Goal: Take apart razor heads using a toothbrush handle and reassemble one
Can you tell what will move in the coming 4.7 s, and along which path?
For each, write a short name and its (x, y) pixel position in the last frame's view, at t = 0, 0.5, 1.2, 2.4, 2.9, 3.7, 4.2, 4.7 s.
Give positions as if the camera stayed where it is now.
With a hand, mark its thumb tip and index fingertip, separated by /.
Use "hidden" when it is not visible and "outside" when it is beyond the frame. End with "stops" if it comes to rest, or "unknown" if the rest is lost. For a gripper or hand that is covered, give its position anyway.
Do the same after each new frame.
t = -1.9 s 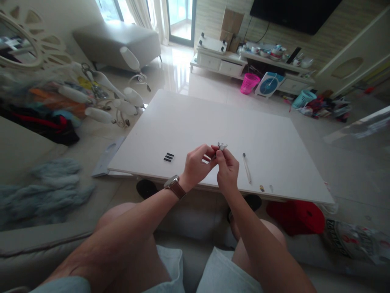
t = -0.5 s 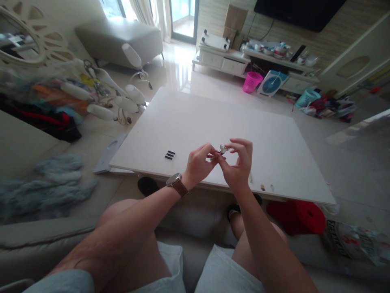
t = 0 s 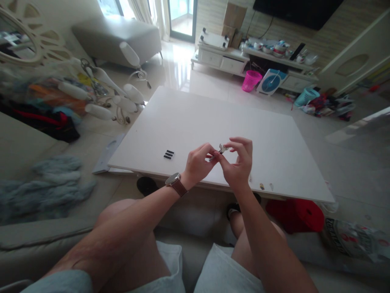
grey razor handle: (219, 153) (217, 148) (215, 150) (218, 151) (220, 156) (228, 159) stops
left hand: (219, 155)/(214, 157) (218, 152)/(215, 151) (215, 151)/(218, 139) (217, 153)/(221, 143) (198, 149)/(199, 143) (169, 159)/(172, 152) stops
right hand: (219, 152)/(223, 147) (212, 153)/(222, 143) (215, 149)/(216, 146) (216, 148)/(215, 149) (222, 146)/(222, 146) (231, 147)/(229, 147) stops

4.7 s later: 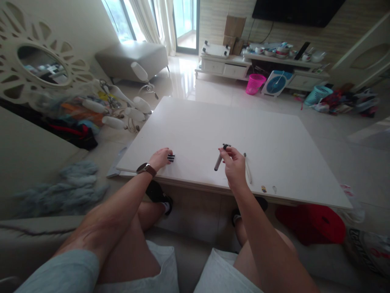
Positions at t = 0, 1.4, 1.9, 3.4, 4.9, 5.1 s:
grey razor handle: (219, 160) (222, 160) (222, 160) (204, 161) (197, 153) (197, 154)
black razor head with green strip: (171, 155) (171, 155) (171, 155) (210, 159) (215, 147) (213, 145)
left hand: (169, 163)/(173, 156) (169, 163)/(171, 157) (169, 163)/(172, 156) (211, 162)/(210, 162) (202, 147)/(202, 149) (203, 147)/(204, 154)
right hand: (221, 148)/(221, 150) (223, 149)/(223, 150) (223, 149)/(223, 150) (209, 148)/(204, 149) (215, 146)/(218, 149) (215, 148)/(217, 146)

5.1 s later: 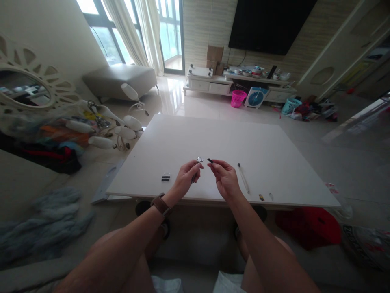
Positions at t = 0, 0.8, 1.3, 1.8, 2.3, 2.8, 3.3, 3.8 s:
grey razor handle: (196, 170) (200, 173) stops
black razor head with green strip: (211, 160) (207, 164) (205, 166) (207, 166) stops
left hand: (201, 163)/(203, 169) (204, 169)/(205, 179) (204, 168)/(205, 178) (204, 169)/(205, 179) (205, 170)/(205, 179) stops

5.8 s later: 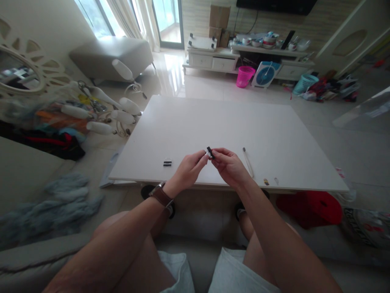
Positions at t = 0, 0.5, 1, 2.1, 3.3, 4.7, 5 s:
left hand: (209, 155)/(206, 166) (209, 156)/(206, 166) (209, 156)/(204, 167) (210, 161)/(204, 167) (211, 163)/(209, 168) (207, 159)/(206, 169) (207, 160)/(206, 172)
right hand: (212, 151)/(214, 151) (213, 151)/(214, 151) (213, 152)/(213, 151) (212, 156)/(214, 153) (211, 156)/(211, 155) (219, 154)/(215, 150) (221, 156)/(213, 149)

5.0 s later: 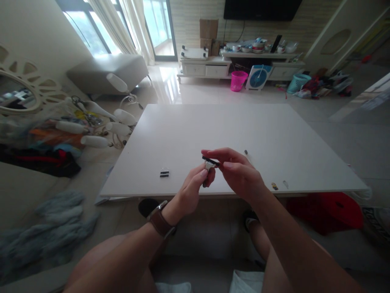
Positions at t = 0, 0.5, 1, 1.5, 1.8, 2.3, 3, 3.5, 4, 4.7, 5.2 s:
grey razor handle: (207, 172) (206, 168) (205, 168) (204, 173) (201, 181) (205, 183) (209, 172) (208, 173) (201, 172) (202, 172) (198, 162)
black razor head with green strip: (211, 160) (210, 159) (210, 160) (208, 159) (206, 159) (209, 160) (208, 151) (208, 151) (204, 150) (206, 154) (202, 152)
pale toothbrush: (249, 156) (249, 156) (249, 156) (249, 156) (249, 156) (249, 156) (249, 156) (249, 156) (249, 156) (240, 160) (196, 156)
left hand: (207, 168)/(207, 182) (204, 164)/(205, 181) (205, 160)/(205, 177) (202, 156)/(202, 177) (205, 155)/(203, 174) (209, 160)/(213, 171) (209, 160)/(213, 161) (208, 160)/(212, 161) (206, 159)/(210, 161) (208, 158)/(206, 161) (203, 156)/(207, 155)
right hand: (223, 163)/(212, 155) (215, 165)/(210, 154) (211, 167)/(212, 153) (203, 168)/(210, 152) (204, 167)/(208, 152) (208, 162)/(210, 155) (214, 155)/(218, 156) (213, 157)/(217, 158) (246, 169)/(245, 165) (245, 164)/(244, 162) (222, 156)/(222, 162)

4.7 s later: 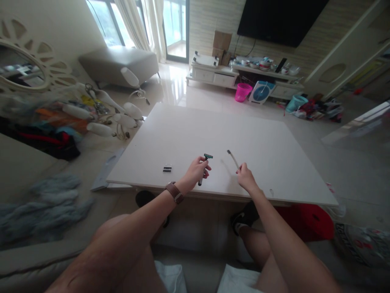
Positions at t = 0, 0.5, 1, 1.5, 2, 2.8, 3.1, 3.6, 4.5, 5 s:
grey razor handle: (203, 171) (201, 162) (202, 162) (201, 160) (199, 160) (196, 158) (200, 156) stops
black razor head with green strip: (208, 156) (205, 154) (206, 156) (205, 154) (203, 154) (201, 150) (206, 152) stops
pale toothbrush: (236, 164) (217, 155) (227, 160) (227, 162) (224, 161) (246, 159) (246, 159) (242, 159) (246, 159) (250, 161)
left hand: (210, 160)/(207, 163) (206, 158)/(209, 158) (206, 158)/(209, 159) (205, 156)/(208, 157) (205, 156)/(207, 158) (198, 151)/(202, 155) (206, 156)/(204, 161) (208, 157)/(208, 161) (207, 155)/(205, 158) (211, 156)/(208, 157)
right hand: (239, 170)/(238, 168) (223, 160)/(222, 165) (226, 161)/(225, 166) (224, 163)/(223, 168) (223, 163)/(221, 166) (231, 159)/(230, 163) (228, 160)/(227, 164) (226, 162)/(224, 166) (226, 161)/(225, 168) (226, 162)/(226, 168)

